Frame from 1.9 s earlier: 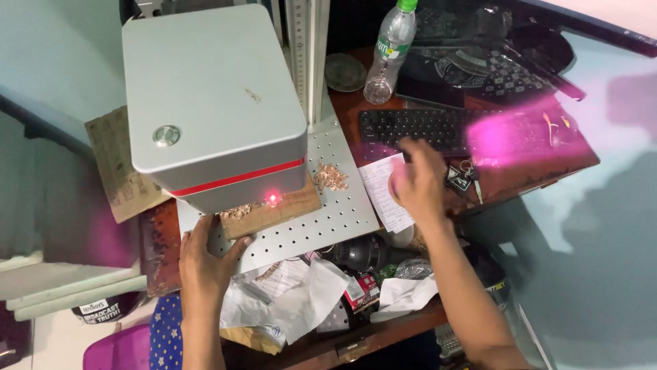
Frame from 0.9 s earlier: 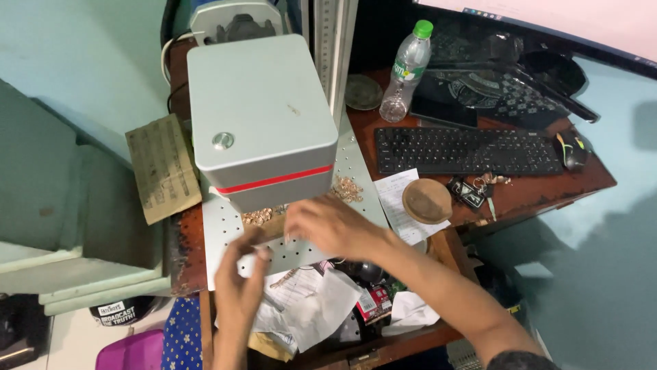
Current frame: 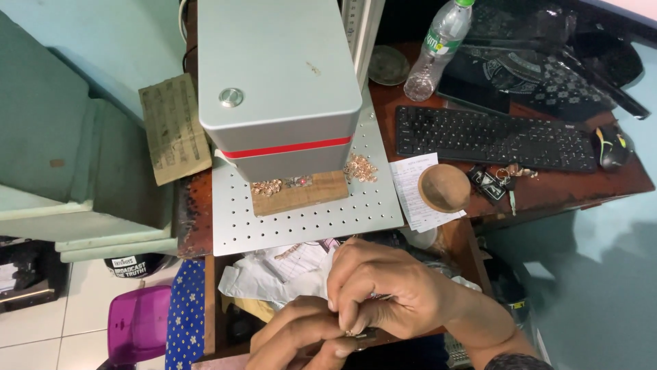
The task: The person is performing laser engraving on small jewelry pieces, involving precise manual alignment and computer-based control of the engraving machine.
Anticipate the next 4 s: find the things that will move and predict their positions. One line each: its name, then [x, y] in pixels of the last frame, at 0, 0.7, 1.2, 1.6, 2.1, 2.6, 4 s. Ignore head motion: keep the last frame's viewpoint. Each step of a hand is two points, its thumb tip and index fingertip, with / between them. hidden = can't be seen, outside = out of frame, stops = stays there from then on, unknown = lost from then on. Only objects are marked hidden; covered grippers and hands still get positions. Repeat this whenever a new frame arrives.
left hand: [349, 332]/[349, 326] [273, 188]/[273, 187] [237, 175]/[236, 168] [246, 179]/[247, 170] [250, 179]/[251, 172] [289, 191]/[284, 183] [292, 188]/[286, 184]
right hand: [353, 324]/[346, 321] [347, 175]/[346, 174] [346, 168]/[348, 166] [282, 192]/[282, 188] [282, 191]/[280, 184] [299, 188]/[293, 186] [306, 191]/[302, 187]

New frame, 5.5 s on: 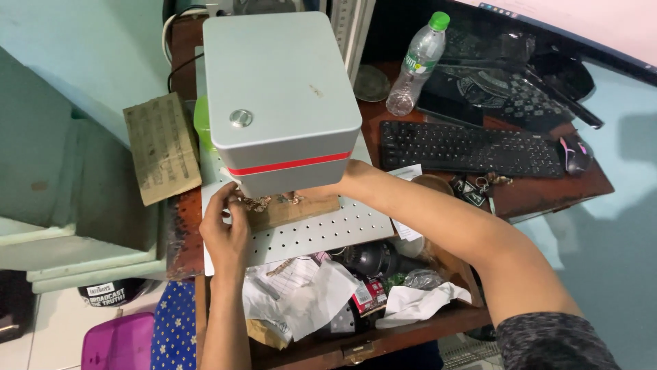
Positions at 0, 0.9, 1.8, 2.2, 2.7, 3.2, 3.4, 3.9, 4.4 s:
left hand: [232, 201]/[236, 186] [278, 234]/[230, 187] [266, 235]/[246, 243] [267, 234]/[251, 230] [267, 232]/[247, 217] [267, 231]/[247, 211] [269, 231]/[239, 199] stops
right hand: [285, 187]/[287, 176] [331, 216]/[338, 184] [340, 209]/[340, 199] [341, 208]/[339, 199] [342, 208]/[344, 205] [381, 171]/[376, 164] [407, 132]/[412, 122] [390, 135]/[404, 112] [309, 194]/[308, 191]

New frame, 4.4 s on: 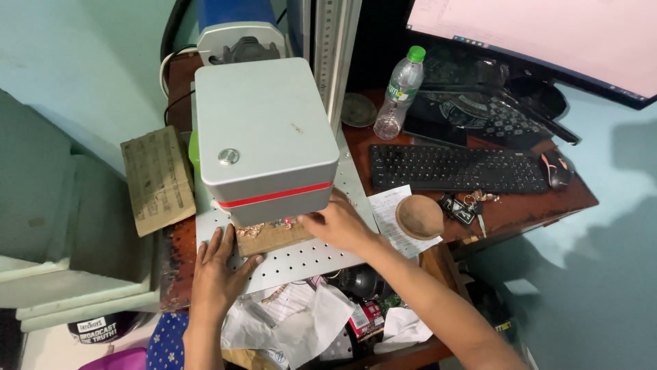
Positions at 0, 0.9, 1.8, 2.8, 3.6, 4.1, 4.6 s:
small rose-gold jewelry piece: hidden hidden hidden [275, 269] [290, 231] [290, 224] [290, 222]
left hand: [261, 257]/[228, 226] [252, 244]/[249, 237] [267, 256]/[266, 242] [274, 270]/[278, 266] [264, 253]/[256, 235] [248, 245]/[236, 228] [248, 243]/[238, 227]
right hand: [301, 219]/[300, 216] [336, 200]/[333, 192] [294, 239]/[288, 226] [282, 275]/[274, 268] [296, 226]/[289, 228] [290, 222]/[286, 228] [284, 212]/[278, 215]

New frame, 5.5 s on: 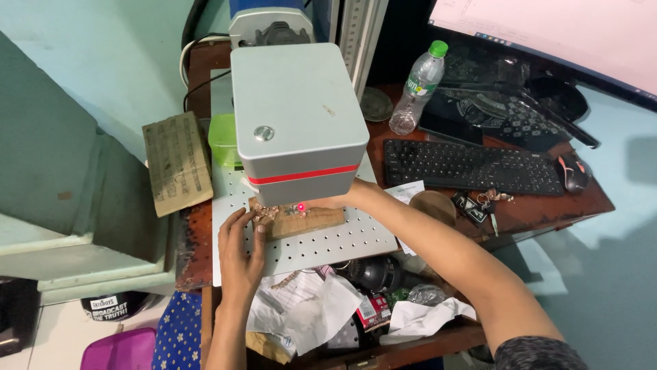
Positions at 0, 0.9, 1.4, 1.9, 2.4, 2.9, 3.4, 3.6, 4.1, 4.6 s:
left hand: [261, 227]/[255, 213] [284, 241]/[248, 210] [271, 245]/[251, 221] [273, 239]/[253, 223] [274, 237]/[254, 214] [273, 240]/[254, 217] [275, 238]/[249, 211] [274, 239]/[243, 211] stops
right hand: [302, 192]/[295, 188] [340, 222]/[340, 201] [342, 224]/[340, 212] [341, 227]/[339, 212] [342, 227]/[341, 214] [343, 228]/[343, 211] [432, 164]/[425, 152] [432, 154]/[426, 143] [414, 148]/[411, 131] [323, 206]/[315, 199]

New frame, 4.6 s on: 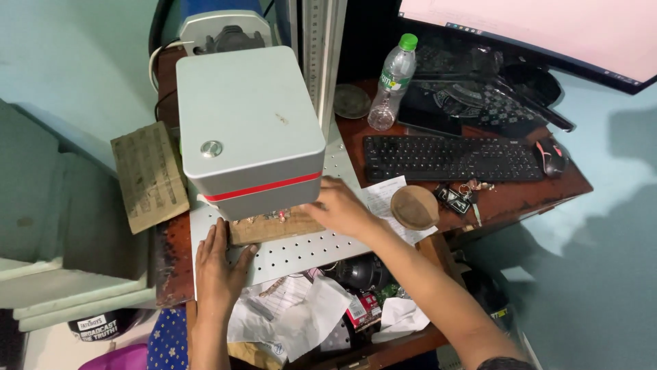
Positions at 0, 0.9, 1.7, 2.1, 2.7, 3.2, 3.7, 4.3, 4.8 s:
small rose-gold jewelry piece: [282, 216] hidden [349, 307] hidden hidden hidden hidden hidden hidden
left hand: [254, 247]/[217, 219] [313, 271]/[310, 253] [349, 317]/[349, 300] [265, 306]/[285, 291] [173, 315]/[202, 294] outside/[137, 331] outside/[112, 345] [253, 259]/[251, 233] [285, 241]/[291, 248]
right hand: [300, 210]/[293, 203] [311, 254]/[310, 249] [360, 286]/[350, 294] [333, 216]/[331, 225] [327, 211]/[324, 204] [264, 220]/[270, 221] [233, 225]/[231, 224] [272, 219]/[270, 216] [292, 246]/[293, 234]

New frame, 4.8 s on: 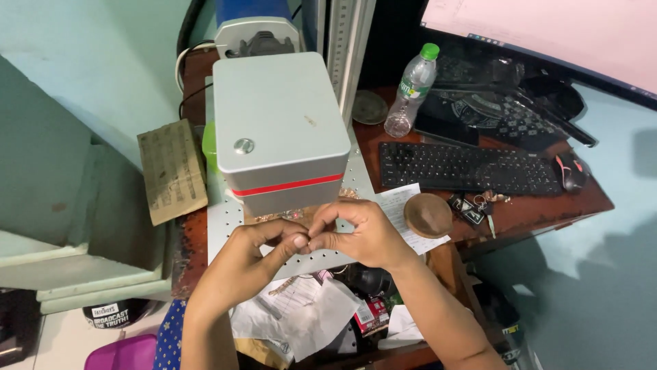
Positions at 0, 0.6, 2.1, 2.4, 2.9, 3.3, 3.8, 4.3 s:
small rose-gold jewelry piece: [308, 243] [308, 253] [295, 211] [299, 211] [294, 212] [295, 214] [295, 221] hidden
left hand: [303, 240]/[308, 248] [301, 252]/[301, 268] [232, 207]/[225, 197] [232, 206]/[225, 196] [234, 207]/[226, 197] [239, 209]/[230, 198] [272, 254]/[242, 225] [269, 252]/[245, 236]
right hand: [310, 245]/[312, 234] [311, 260]/[311, 248] [303, 197]/[301, 188] [329, 195]/[326, 188] [310, 199]/[308, 190] [317, 204]/[316, 193] [337, 239]/[340, 219] [337, 236]/[342, 234]

